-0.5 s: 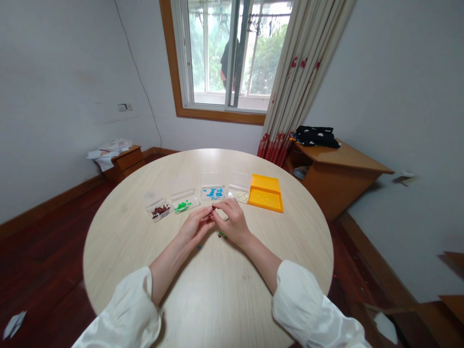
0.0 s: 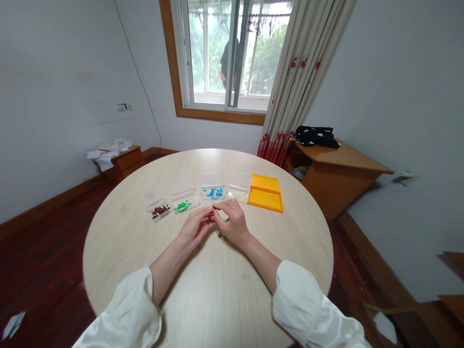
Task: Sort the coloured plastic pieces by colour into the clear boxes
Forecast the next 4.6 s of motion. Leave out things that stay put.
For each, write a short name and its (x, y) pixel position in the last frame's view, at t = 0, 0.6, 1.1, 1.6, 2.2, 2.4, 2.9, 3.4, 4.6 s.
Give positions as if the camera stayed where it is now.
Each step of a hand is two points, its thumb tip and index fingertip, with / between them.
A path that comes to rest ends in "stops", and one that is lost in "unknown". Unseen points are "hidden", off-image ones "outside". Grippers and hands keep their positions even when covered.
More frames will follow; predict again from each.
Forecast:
tiny brown plastic piece: hidden hidden hidden hidden hidden hidden (216, 244) (215, 251) (216, 233)
left hand: (213, 209)/(213, 210) (214, 209)/(214, 210) (214, 209)/(214, 210) (215, 209)/(213, 211) (214, 209)/(214, 211) (214, 209)/(213, 212) (209, 206)/(208, 209) (210, 229)/(209, 234) (207, 231)/(209, 233)
right hand: (215, 210)/(210, 208) (215, 211)/(209, 209) (215, 210)/(212, 210) (215, 209)/(213, 212) (215, 210)/(212, 210) (214, 209)/(211, 210) (223, 210)/(220, 211) (218, 254)/(214, 250) (218, 233)/(213, 236)

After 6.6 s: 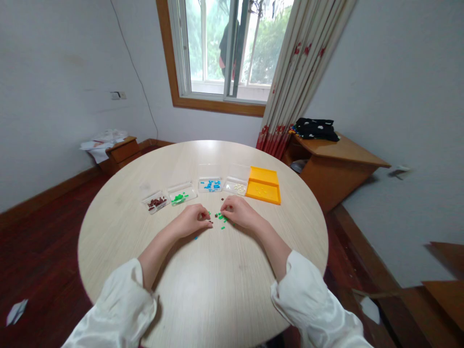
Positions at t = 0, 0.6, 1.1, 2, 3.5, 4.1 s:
right hand: (223, 212)/(220, 215) (216, 217)/(215, 218) (216, 217)/(214, 218) (218, 213)/(218, 217) (217, 221)/(215, 223) (216, 221)/(214, 223)

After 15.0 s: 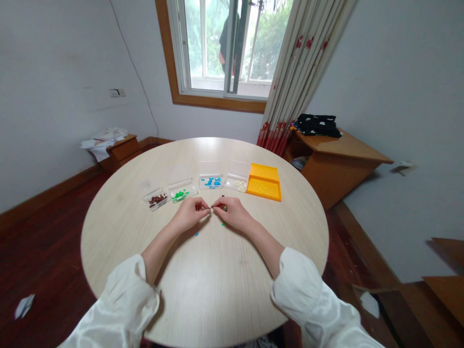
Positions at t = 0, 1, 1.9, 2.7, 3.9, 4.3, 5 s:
left hand: (210, 210)/(209, 212) (211, 207)/(208, 207) (212, 206)/(208, 204) (212, 205)/(210, 204) (213, 203)/(208, 201) stops
right hand: (214, 209)/(211, 210) (211, 209)/(209, 207) (212, 206)/(209, 205) (212, 204)/(207, 203) (213, 202)/(212, 200) stops

